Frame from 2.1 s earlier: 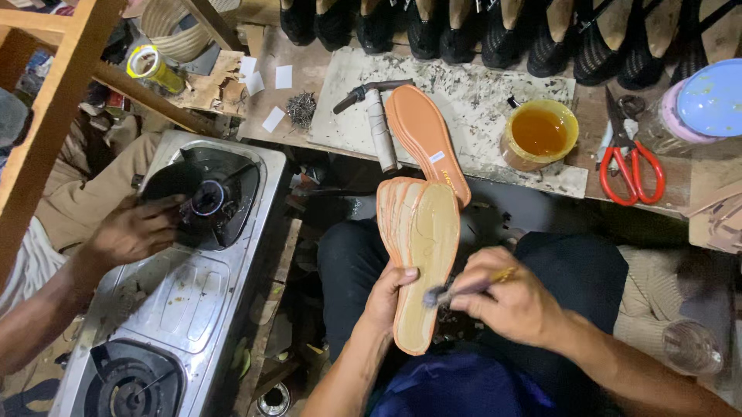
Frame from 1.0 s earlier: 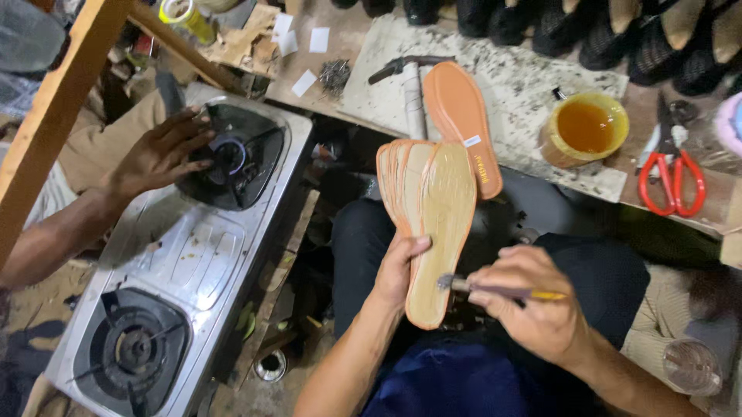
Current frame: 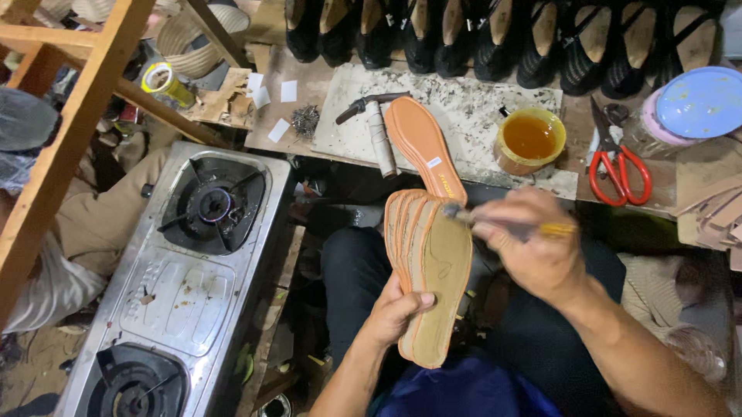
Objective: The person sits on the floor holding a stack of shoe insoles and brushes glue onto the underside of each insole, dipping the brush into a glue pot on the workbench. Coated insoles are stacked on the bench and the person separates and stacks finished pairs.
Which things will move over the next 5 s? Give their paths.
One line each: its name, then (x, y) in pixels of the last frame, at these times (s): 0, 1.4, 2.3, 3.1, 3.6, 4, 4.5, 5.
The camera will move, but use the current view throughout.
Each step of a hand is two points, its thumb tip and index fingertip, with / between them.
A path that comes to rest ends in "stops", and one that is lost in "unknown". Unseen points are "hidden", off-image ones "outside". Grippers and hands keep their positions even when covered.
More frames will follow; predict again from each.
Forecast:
glue brush with purple and yellow handle: (506, 224) (457, 258) (378, 49) (339, 20) (532, 90) (508, 107) (363, 102) (358, 37)
stack of tan insoles with orange edges: (417, 264) (333, 228) (327, 243) (324, 234) (330, 240) (345, 247) (332, 237) (345, 235)
tan insole with orange edge: (442, 281) (374, 222) (311, 34) outside stops
tan insole with orange edge: hidden hidden (340, 242) (338, 234) (346, 244) (361, 251) (347, 238) (360, 237)
left hand: (426, 299)/(429, 255) (376, 236)/(361, 213) (348, 246)/(345, 234) (345, 238)/(344, 230) (346, 246)/(339, 232) (362, 254)/(355, 238) (349, 243)/(349, 230) (361, 242)/(360, 231)
right hand: (479, 231)/(488, 218) (445, 277)/(448, 242) (366, 83)/(371, 37) (333, 40)/outside (505, 96)/(504, 89) (486, 116)/(483, 104) (353, 112)/(351, 94) (355, 67)/(359, 17)

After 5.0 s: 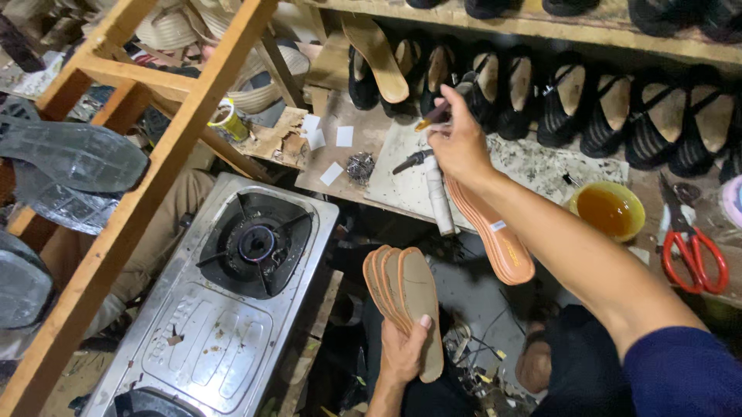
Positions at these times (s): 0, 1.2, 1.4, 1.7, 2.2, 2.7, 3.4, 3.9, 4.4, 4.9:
glue brush with purple and yellow handle: (442, 107) (580, 335) outside (601, 381) hidden hidden (529, 321) (693, 355) (685, 203) (702, 225)
stack of tan insoles with orange edges: (405, 307) (372, 312) (376, 320) (390, 329) (379, 315) (367, 294) (405, 316) (454, 389) (472, 386) (482, 392)
tan insole with orange edge: (377, 56) (475, 314) (526, 392) (551, 335) hidden hidden hidden hidden hidden hidden
tan insole with orange edge: (421, 312) (388, 318) (390, 324) (403, 336) (394, 321) (384, 303) (421, 324) (469, 401) (483, 401) (493, 403)
left hand: (424, 318)/(419, 303) (391, 326)/(391, 306) (392, 335)/(385, 308) (409, 347)/(397, 319) (400, 333)/(387, 310) (401, 299)/(385, 279) (425, 337)/(412, 318) (488, 416)/(478, 382) (486, 400)/(477, 377) (488, 396)/(489, 367)
right hand: (434, 134)/(446, 88) (564, 356)/(567, 311) outside/(611, 406) (586, 392)/(602, 361) (604, 262)/(620, 255) (605, 228)/(607, 225) (519, 316)/(521, 326) (662, 362)/(658, 344) (656, 214)/(674, 212) (671, 243)/(671, 237)

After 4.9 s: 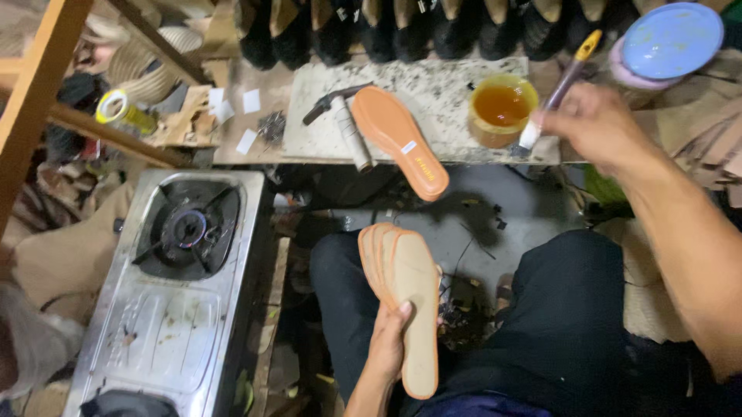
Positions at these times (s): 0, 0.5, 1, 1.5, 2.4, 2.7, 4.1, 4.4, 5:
glue brush with purple and yellow handle: (558, 93) (480, 224) (448, 296) (556, 120) (537, 132) (488, 216) (459, 363) (498, 302) (481, 303)
stack of tan insoles with orange edges: (405, 303) (426, 295) (417, 284) (389, 295) (401, 300) (415, 295) (389, 273) (401, 283) (424, 307)
tan insole with orange edge: (416, 310) (439, 304) (427, 291) (401, 304) (415, 313) (431, 315) (408, 277) (422, 293) (443, 326)
left hand: (407, 304)/(412, 281) (432, 303)/(439, 280) (403, 283)/(431, 270) (380, 295)/(414, 284) (397, 306)/(419, 286) (414, 307)/(435, 287) (392, 273)/(390, 247) (405, 293)/(407, 261) (430, 330)/(436, 286)
right hand: (535, 117)/(539, 113) (459, 235)/(461, 224) (442, 312)/(438, 302) (515, 139)/(525, 146) (523, 150)/(518, 147) (471, 237)/(473, 224) (446, 374)/(439, 357) (475, 318)/(468, 303) (469, 302)/(467, 288)

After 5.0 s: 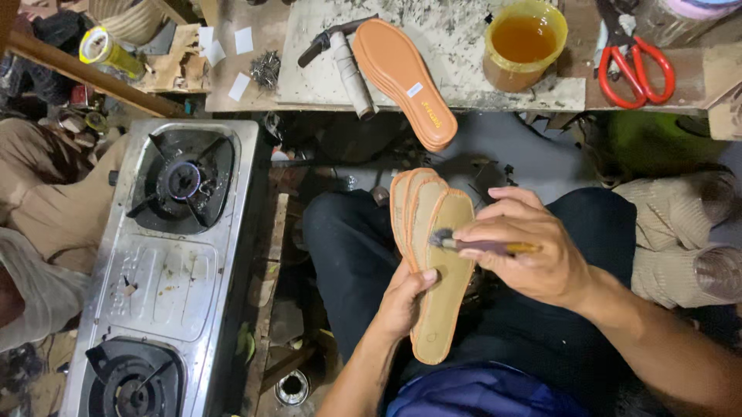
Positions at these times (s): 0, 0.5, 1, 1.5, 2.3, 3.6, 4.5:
glue brush with purple and yellow handle: (485, 246) (538, 228) (484, 270) hidden hidden (647, 52) (576, 56)
stack of tan insoles with orange edges: (424, 255) (372, 234) (373, 233) (293, 227) (304, 233) (408, 267) (424, 273)
tan insole with orange edge: (444, 275) (403, 246) (409, 232) (497, 157) hidden hidden hidden
tan insole with orange edge: hidden hidden hidden (302, 230) (316, 237) (415, 277) (431, 282)
left hand: (430, 277)/(439, 235) (393, 256)/(389, 223) (408, 243)/(394, 220) (318, 232)/(300, 215) (336, 241)/(300, 228) (413, 277)/(418, 251) (425, 286)/(430, 246)
right hand: (472, 245)/(470, 229) (508, 237)/(510, 222) (476, 296)/(483, 252) (529, 203)/(544, 181) (529, 86)/(535, 82) (605, 76)/(605, 62) (561, 70)/(559, 68)

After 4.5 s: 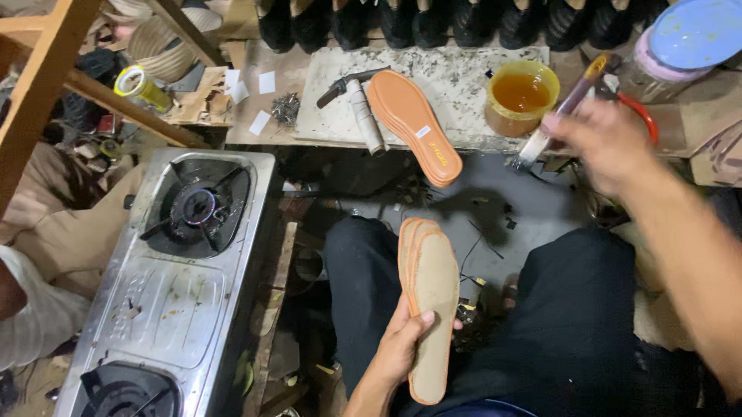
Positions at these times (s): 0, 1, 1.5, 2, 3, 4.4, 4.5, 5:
glue brush with purple and yellow handle: (562, 111) (463, 338) (507, 229) (531, 237) (523, 250) (573, 99) (573, 116) (482, 329)
stack of tan insoles with orange edges: (428, 303) (421, 277) (442, 306) (440, 301) (447, 309) (397, 280) (400, 278) (397, 261)
tan insole with orange edge: (435, 313) (428, 284) (449, 314) (447, 309) (452, 316) (406, 285) (410, 281) (408, 264)
left hand: (429, 315)/(433, 278) (411, 275)/(425, 254) (429, 305)/(444, 272) (427, 296)/(439, 264) (428, 309)/(450, 275) (383, 272)/(400, 250) (388, 266)/(406, 244) (385, 250)/(396, 227)
right hand: (550, 123)/(548, 121) (456, 354)/(454, 339) (489, 246)/(489, 232) (497, 258)/(500, 244) (494, 254)/(502, 239) (556, 110)/(566, 111) (550, 131)/(558, 138) (463, 333)/(465, 315)

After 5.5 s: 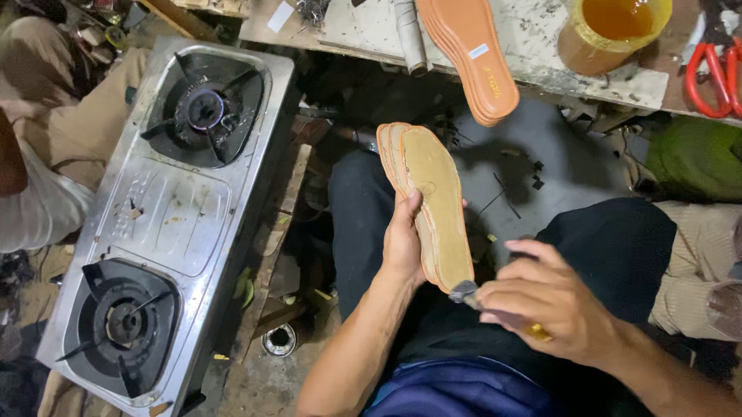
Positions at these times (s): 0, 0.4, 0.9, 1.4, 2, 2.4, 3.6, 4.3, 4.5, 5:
glue brush with purple and yellow handle: (501, 313) (505, 298) (507, 263) (523, 257) hidden hidden outside (729, 3) (598, 120) (534, 200)
stack of tan insoles with orange edges: (425, 206) (419, 200) (393, 197) (351, 186) (342, 167) (336, 169) (404, 231) (436, 257) (455, 258) (472, 262)
left hand: (416, 191)/(423, 165) (406, 189)/(426, 167) (412, 209)/(398, 180) (371, 198)/(360, 170) (366, 181)/(360, 166) (364, 179)/(359, 169) (414, 240)/(421, 223) (439, 264)/(446, 232) (460, 265)/(466, 225) (473, 270)/(479, 228)
right hand: (489, 322)/(483, 304) (484, 307)/(488, 285) (499, 273)/(505, 242) (506, 276)/(520, 234) (558, 117)/(582, 94) (567, 68)/(581, 46) (690, 14)/(698, 5) (691, 21)/(686, 16) (572, 144)/(570, 134) (507, 220)/(509, 208)

